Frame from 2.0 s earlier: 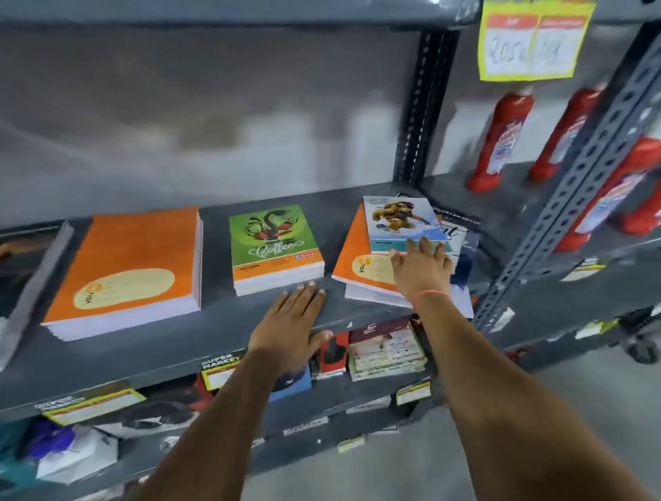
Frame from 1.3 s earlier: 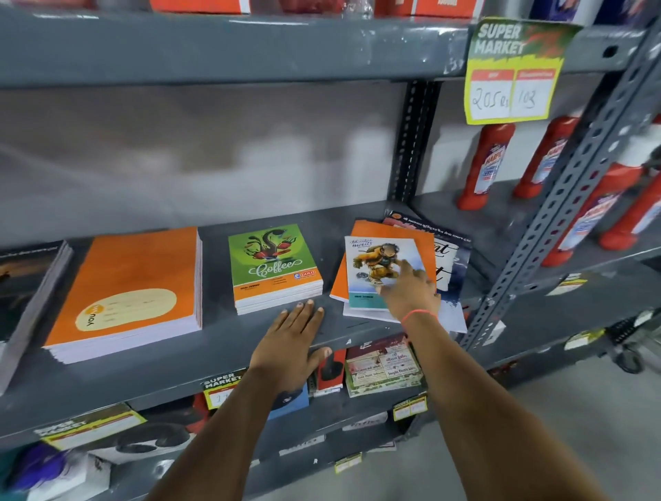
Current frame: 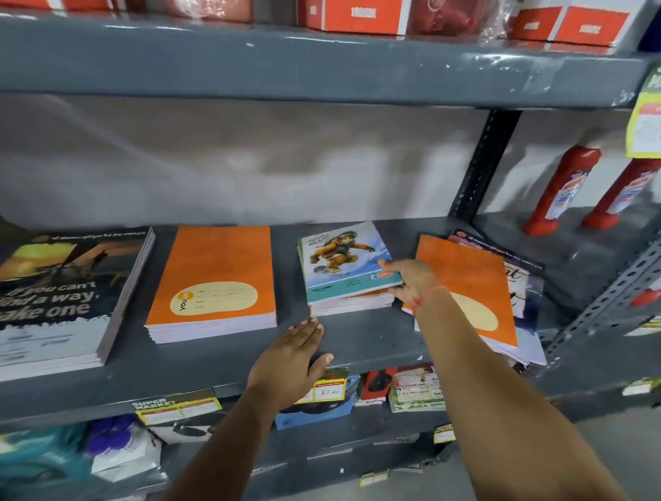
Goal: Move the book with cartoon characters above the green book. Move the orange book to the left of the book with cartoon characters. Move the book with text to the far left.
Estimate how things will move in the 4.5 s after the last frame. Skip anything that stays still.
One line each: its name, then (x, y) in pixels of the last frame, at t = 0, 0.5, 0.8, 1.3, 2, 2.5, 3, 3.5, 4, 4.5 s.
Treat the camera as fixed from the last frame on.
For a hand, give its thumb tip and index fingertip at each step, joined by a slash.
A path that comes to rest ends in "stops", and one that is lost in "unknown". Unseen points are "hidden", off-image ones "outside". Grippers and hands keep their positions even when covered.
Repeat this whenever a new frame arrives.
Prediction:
orange notebook with oval label: (470, 285) (470, 285) (478, 282) (491, 288) (501, 298) (406, 238) (207, 269) (209, 275) (215, 276) (215, 276)
book with 'Present is a gift' text cover: (518, 291) (518, 291) (518, 291) (518, 291) (518, 291) (518, 291) (518, 291) (518, 291) (518, 291) (498, 293)
left hand: (328, 350)/(321, 314) (350, 360)/(348, 343) (426, 317)/(421, 291) (430, 302)/(408, 286) (428, 305)/(422, 302) (343, 259)/(350, 259) (146, 298)/(144, 296) (147, 308)/(151, 317) (384, 297)/(389, 306) (431, 296)/(423, 292)
right hand: (371, 266)/(374, 268) (409, 281)/(422, 278) (503, 324)/(506, 319) (512, 332)/(506, 324) (511, 337)/(512, 331) (432, 271)/(438, 258) (258, 288)/(267, 285) (259, 297)/(282, 280) (467, 298)/(463, 293) (526, 325)/(529, 329)

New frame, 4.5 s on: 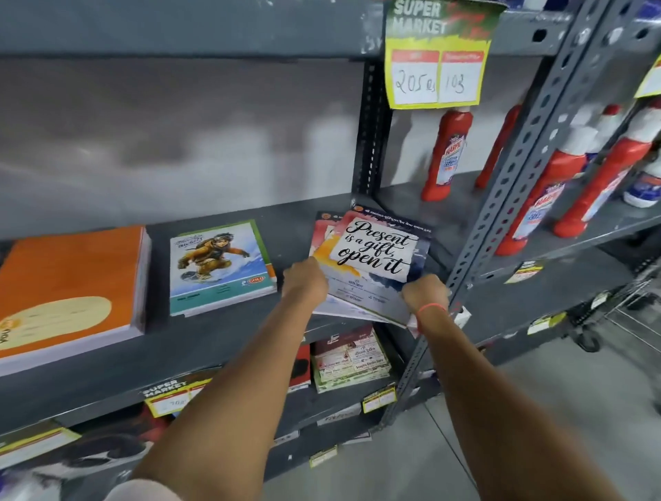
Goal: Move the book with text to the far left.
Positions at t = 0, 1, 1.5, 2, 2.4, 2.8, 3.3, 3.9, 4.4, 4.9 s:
book with 'Present is a gift' text cover: (372, 262) (247, 213) outside outside outside stops
book with 'Present is a gift' text cover: (333, 305) (333, 305) (333, 305) (333, 305) (333, 305) (333, 305) (333, 305) (363, 267) (301, 242) outside
left hand: (313, 275)/(310, 273) (154, 252)/(151, 250) outside outside outside (76, 281)/(86, 269) (313, 299)/(310, 299) (302, 293)/(303, 290) (238, 283)/(243, 278) outside
right hand: (405, 289)/(413, 292) (293, 236)/(301, 227) outside outside outside (153, 260)/(155, 259) (377, 285)/(377, 284) (415, 307)/(424, 305) (369, 273)/(369, 268) (44, 304)/(40, 300)

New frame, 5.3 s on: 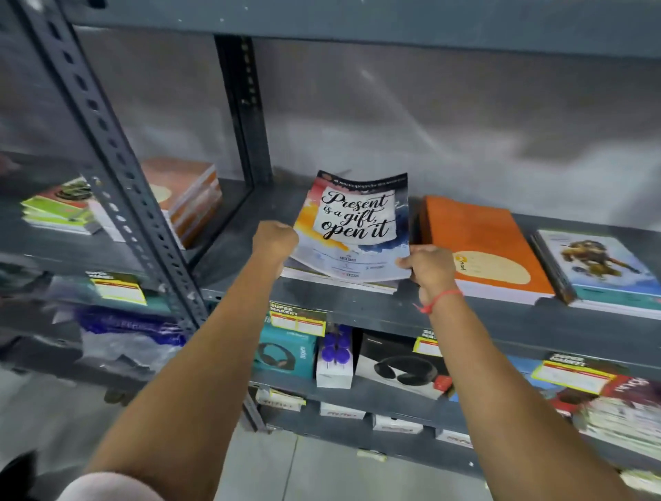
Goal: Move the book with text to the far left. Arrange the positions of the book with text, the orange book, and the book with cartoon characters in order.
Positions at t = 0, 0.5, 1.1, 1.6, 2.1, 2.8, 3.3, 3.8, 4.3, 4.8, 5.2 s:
book with 'Present is a gift' text cover: (354, 225) (345, 236) (345, 236) (346, 234) (347, 233) (346, 231) stops
left hand: (288, 244)/(289, 237) (285, 250)/(275, 238) (284, 248)/(281, 238) (290, 277)/(284, 249) (287, 280)/(284, 256) (290, 276)/(285, 255) (289, 274)/(283, 252) (289, 270)/(281, 252) (283, 266)/(279, 252) stops
right hand: (395, 260)/(402, 248) (401, 259)/(412, 255) (401, 250)/(404, 249) (370, 290)/(393, 257) (373, 292)/(396, 258) (382, 287)/(401, 262) (382, 286)/(398, 260) (383, 282)/(397, 262) stops

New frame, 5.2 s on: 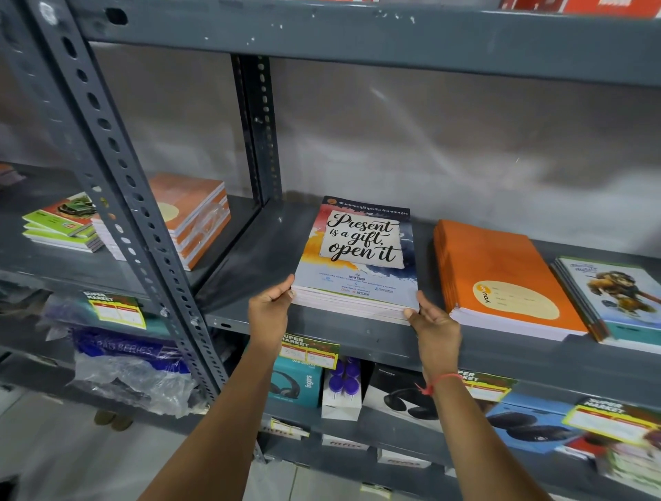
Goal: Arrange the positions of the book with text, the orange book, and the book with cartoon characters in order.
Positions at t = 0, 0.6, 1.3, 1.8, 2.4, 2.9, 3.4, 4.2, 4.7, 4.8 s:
left hand: (292, 296)/(288, 281) (445, 305)/(442, 277) (469, 311)/(452, 292) (466, 309)/(452, 291) (463, 307)/(451, 291) (463, 306)/(450, 292) (457, 310)/(448, 294) (456, 310)/(448, 293) (541, 334)/(536, 297) (606, 354)/(601, 318)
right hand: (403, 311)/(415, 293) (575, 320)/(567, 306) (566, 325)/(569, 304) (567, 324)/(568, 306) (563, 326)/(566, 306) (566, 325)/(567, 306) (565, 328)/(566, 308) (566, 328)/(566, 310) (660, 342)/(648, 331) outside

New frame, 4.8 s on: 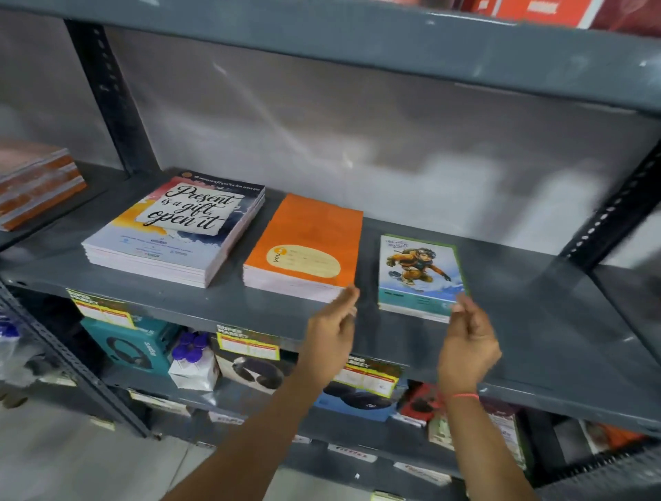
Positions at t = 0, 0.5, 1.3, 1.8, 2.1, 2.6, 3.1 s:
left hand: (349, 312)/(350, 280) (393, 306)/(382, 280) (390, 304)/(384, 288) (387, 299)/(382, 288) stops
right hand: (457, 307)/(459, 295) (462, 310)/(470, 292) (466, 319)/(472, 299) stops

